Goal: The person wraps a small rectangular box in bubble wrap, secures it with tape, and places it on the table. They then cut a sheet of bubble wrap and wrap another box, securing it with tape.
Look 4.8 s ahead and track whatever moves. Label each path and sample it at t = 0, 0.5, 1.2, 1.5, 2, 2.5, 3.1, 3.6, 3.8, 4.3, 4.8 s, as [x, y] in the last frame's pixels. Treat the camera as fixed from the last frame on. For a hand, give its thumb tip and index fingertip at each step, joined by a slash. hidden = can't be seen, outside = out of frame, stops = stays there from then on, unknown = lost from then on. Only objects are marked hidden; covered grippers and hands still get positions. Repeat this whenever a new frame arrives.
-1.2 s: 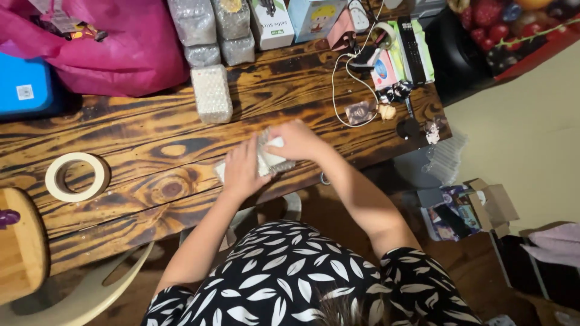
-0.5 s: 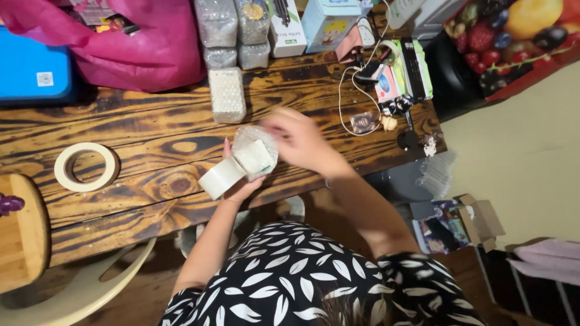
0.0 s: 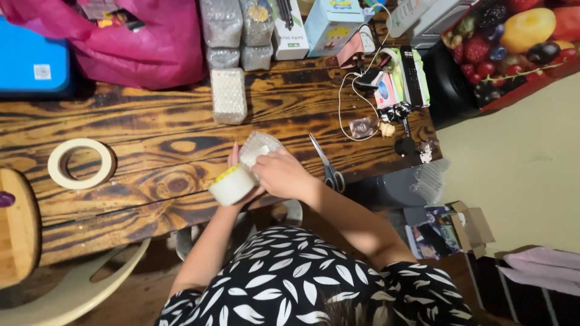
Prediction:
small white box in bubble wrap: [260, 152] [263, 158] [269, 158] [267, 155] [267, 154] [264, 158] [267, 153] [292, 200] [284, 200] [296, 207] [303, 207]
clear packing tape roll with yellow core: [232, 185] [238, 186] [245, 185] [250, 184] [250, 185] [245, 183] [246, 183] [254, 147] [270, 134] [291, 144] [301, 145]
left hand: [270, 180]/[234, 144] [272, 184]/[244, 147] [273, 178]/[248, 148] [272, 167]/[249, 146] [269, 166]/[248, 146] [276, 176]/[245, 146] [274, 173]/[249, 144] [273, 207]/[288, 179] [268, 191]/[295, 174] [282, 193]/[313, 173] [291, 193]/[317, 177]
right hand: [264, 180]/[260, 174] [264, 165]/[268, 141] [277, 168]/[274, 148] [275, 162]/[270, 154] [275, 163]/[271, 153] [272, 169]/[270, 152] [273, 174]/[262, 161] [299, 185]/[279, 177] [302, 202]/[282, 178] [313, 197]/[307, 183] [321, 198]/[318, 179]

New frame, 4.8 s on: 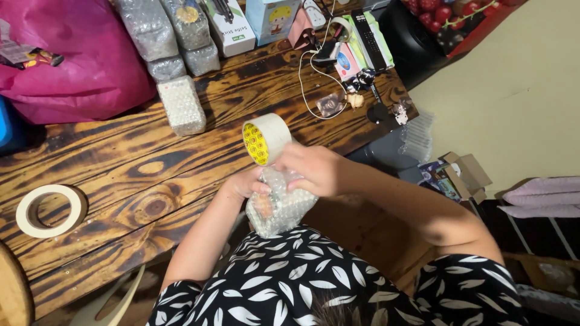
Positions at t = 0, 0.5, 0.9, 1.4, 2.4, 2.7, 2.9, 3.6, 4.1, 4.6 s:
small white box in bubble wrap: [280, 202] [271, 173] [271, 161] [262, 160] [260, 178] [247, 177] [238, 164] [241, 173] [245, 173] [249, 182]
clear packing tape roll with yellow core: [266, 139] [229, 148] [229, 163] [217, 179] [212, 177] [209, 176] [213, 188] [241, 179] [255, 180] [281, 164]
left hand: [267, 190]/[292, 166] [273, 191]/[269, 138] [277, 187]/[258, 139] [275, 188]/[248, 142] [269, 183]/[243, 148] [256, 176]/[229, 149] [251, 179]/[225, 153] [263, 189]/[235, 163] [259, 186]/[245, 172] [253, 190]/[242, 179]
right hand: [290, 190]/[282, 172] [280, 177]/[269, 169] [274, 175]/[273, 159] [265, 176]/[270, 163] [265, 164]/[267, 158] [256, 167]/[244, 158] [250, 179]/[238, 164] [254, 173]/[246, 155] [260, 171]/[257, 157] [284, 151]/[284, 145]

